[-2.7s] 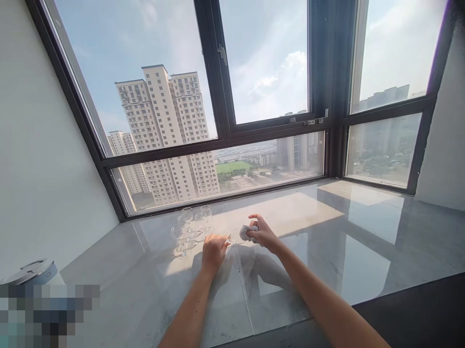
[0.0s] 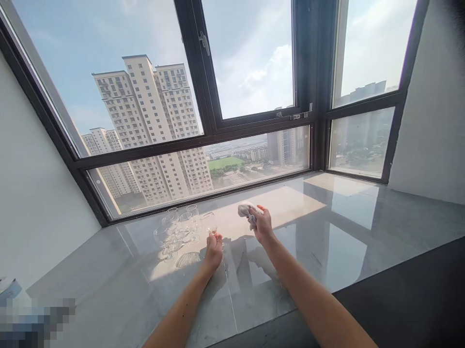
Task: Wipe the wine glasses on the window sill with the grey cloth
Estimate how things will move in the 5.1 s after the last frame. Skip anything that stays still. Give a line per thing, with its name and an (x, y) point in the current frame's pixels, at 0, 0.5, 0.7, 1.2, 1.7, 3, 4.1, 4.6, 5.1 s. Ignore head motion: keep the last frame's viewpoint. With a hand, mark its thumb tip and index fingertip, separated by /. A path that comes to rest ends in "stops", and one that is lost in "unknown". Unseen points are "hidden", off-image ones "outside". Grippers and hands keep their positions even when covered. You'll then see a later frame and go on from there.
grey cloth: (247, 214) (271, 204) (268, 204) (261, 211) (256, 215) (236, 226) (229, 230) (237, 227) (237, 226)
clear wine glass: (210, 224) (243, 201) stops
clear wine glass: (164, 237) (164, 237) (164, 237) (164, 237) (164, 237) (215, 228) (226, 241) (221, 234) (219, 235)
left hand: (220, 233)/(222, 237) (248, 214)/(245, 209) (249, 208)/(245, 205) (235, 221)/(236, 219) (170, 240)/(148, 243) (212, 236)/(206, 247) (221, 248)/(223, 245) (213, 242)/(214, 242) (207, 241)/(211, 238)
right hand: (250, 207)/(257, 206) (272, 200)/(282, 202) (269, 202)/(278, 201) (259, 207)/(268, 204) (255, 212)/(262, 207) (236, 226)/(238, 216) (229, 230)/(232, 217) (235, 228)/(239, 217) (236, 222)/(242, 216)

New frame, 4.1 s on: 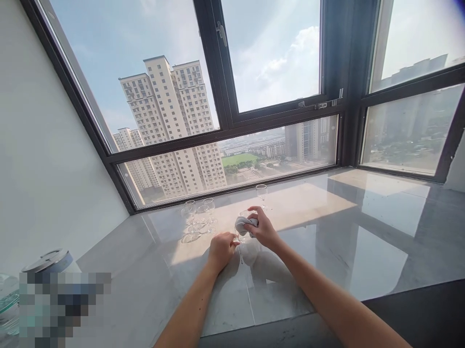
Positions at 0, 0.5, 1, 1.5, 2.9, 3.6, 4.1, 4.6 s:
grey cloth: (245, 224) (254, 222) (253, 221) (252, 232) (241, 234) (238, 239) (275, 201) (274, 198)
clear wine glass: (242, 235) (237, 227) (234, 228) (243, 240) (227, 222) (215, 219) (244, 223) (261, 204)
left hand: (236, 242)/(239, 239) (228, 234)/(230, 235) (223, 233)/(227, 231) (234, 244)/(234, 247) (233, 229)/(232, 234) (226, 223)/(228, 225) (252, 232)/(249, 232) (272, 211)/(270, 212)
right hand: (245, 224)/(249, 212) (252, 222)/(256, 212) (252, 217)/(259, 212) (248, 231)/(252, 222) (240, 234)/(246, 226) (236, 241)/(241, 232) (276, 200)/(284, 200) (276, 201)/(285, 194)

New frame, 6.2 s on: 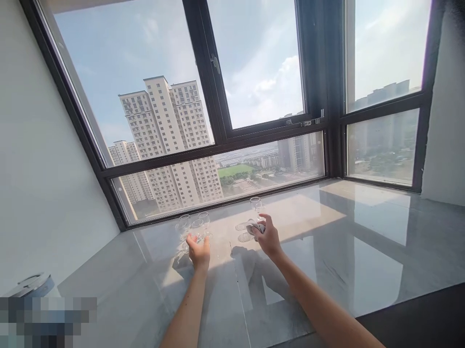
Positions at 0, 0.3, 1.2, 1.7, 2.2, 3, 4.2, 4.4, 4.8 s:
grey cloth: (256, 228) (253, 231) (242, 230) (239, 239) (254, 227) (251, 230) (253, 238) (255, 233) (260, 223)
clear wine glass: (199, 230) (199, 231) (223, 226) (237, 242) (246, 240) (240, 236) (243, 242) (245, 240) (242, 234)
left hand: (205, 236)/(192, 233) (206, 235)/(205, 238) (225, 236)/(224, 241) (229, 245)/(233, 248) (239, 248)/(242, 245) (231, 245)/(232, 251) (235, 246)/(237, 249) (239, 247)/(242, 251) (240, 241)/(241, 255)
right hand: (255, 226)/(259, 217) (251, 229)/(255, 219) (245, 237)/(242, 222) (243, 241)/(237, 232) (253, 225)/(258, 220) (250, 224)/(257, 221) (249, 236)/(254, 228) (252, 231)/(256, 223) (261, 219)/(268, 217)

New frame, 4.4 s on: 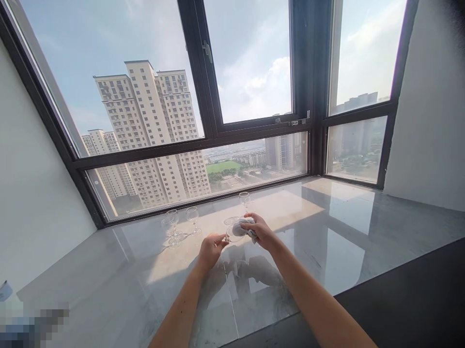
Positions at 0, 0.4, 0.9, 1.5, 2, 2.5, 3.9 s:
grey cloth: (243, 227) (249, 217) (266, 215) (295, 217) (291, 215) stops
clear wine glass: (234, 234) (232, 228) (219, 224) (256, 217) (253, 219) stops
left hand: (228, 241)/(230, 244) (229, 235)/(230, 249) (230, 234)/(229, 236) (263, 226)/(261, 225) (263, 231)/(257, 223) (261, 229)/(256, 220) (223, 226)/(225, 230)
right hand: (241, 224)/(245, 217) (249, 213)/(256, 211) (271, 210)/(274, 210) (295, 214)/(299, 211) (291, 214)/(295, 210) stops

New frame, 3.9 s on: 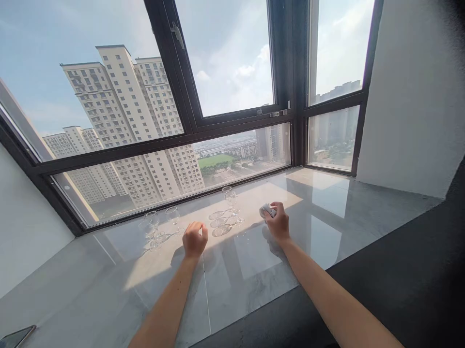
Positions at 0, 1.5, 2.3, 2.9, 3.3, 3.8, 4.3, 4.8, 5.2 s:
grey cloth: (267, 212) (201, 251) (212, 245) (221, 234) (217, 242) (217, 241) (216, 234) (218, 240) (211, 239)
clear wine glass: (149, 232) (202, 246) (209, 242) (208, 237) (213, 240) (212, 244) (214, 251) (212, 243) (214, 244)
left hand: (203, 226)/(205, 228) (197, 246)/(204, 248) (197, 243)/(201, 241) (193, 244)/(200, 239) (198, 247)/(205, 242) (203, 251)/(208, 248) (205, 257)/(205, 262) (206, 243)/(212, 244) (207, 249)/(209, 250)
right hand: (266, 211)/(270, 206) (204, 255)/(197, 252) (210, 240)/(218, 231) (218, 232)/(227, 225) (211, 242)/(220, 224) (216, 237)/(220, 223) (216, 237)/(219, 226) (217, 235)/(224, 224) (211, 238)/(216, 228)

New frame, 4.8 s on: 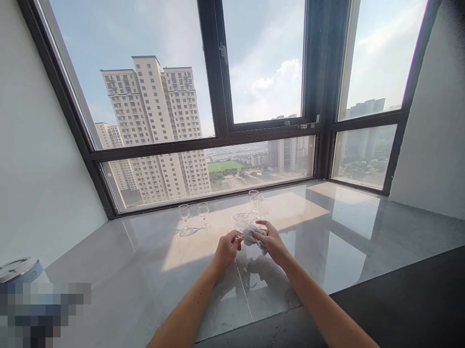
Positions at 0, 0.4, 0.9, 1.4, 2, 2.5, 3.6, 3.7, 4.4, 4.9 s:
grey cloth: (253, 236) (248, 234) (260, 227) (244, 242) (290, 207) (291, 213) (293, 214) (294, 214) (295, 216) (277, 222)
clear wine glass: (246, 238) (245, 240) (245, 234) (226, 218) (229, 224) (240, 208) (245, 201) stops
clear wine glass: (203, 212) (203, 212) (203, 212) (203, 212) (203, 212) (203, 212) (203, 212) (203, 212) (209, 212) (250, 226)
left hand: (241, 237)/(244, 240) (238, 244)/(239, 245) (247, 246)/(246, 250) (233, 225)/(236, 227) (237, 232)/(239, 235) (245, 222)/(245, 222) (219, 220)/(222, 220) (206, 223)/(203, 219) (214, 224)/(214, 223) (242, 232)/(244, 237)
right hand: (253, 230)/(257, 223) (249, 233)/(252, 224) (261, 222)/(268, 220) (241, 240)/(245, 231) (290, 208)/(296, 205) (292, 212)/(293, 208) (295, 213)/(296, 208) (295, 213)/(297, 208) (295, 214)/(298, 210) (278, 224)/(278, 217)

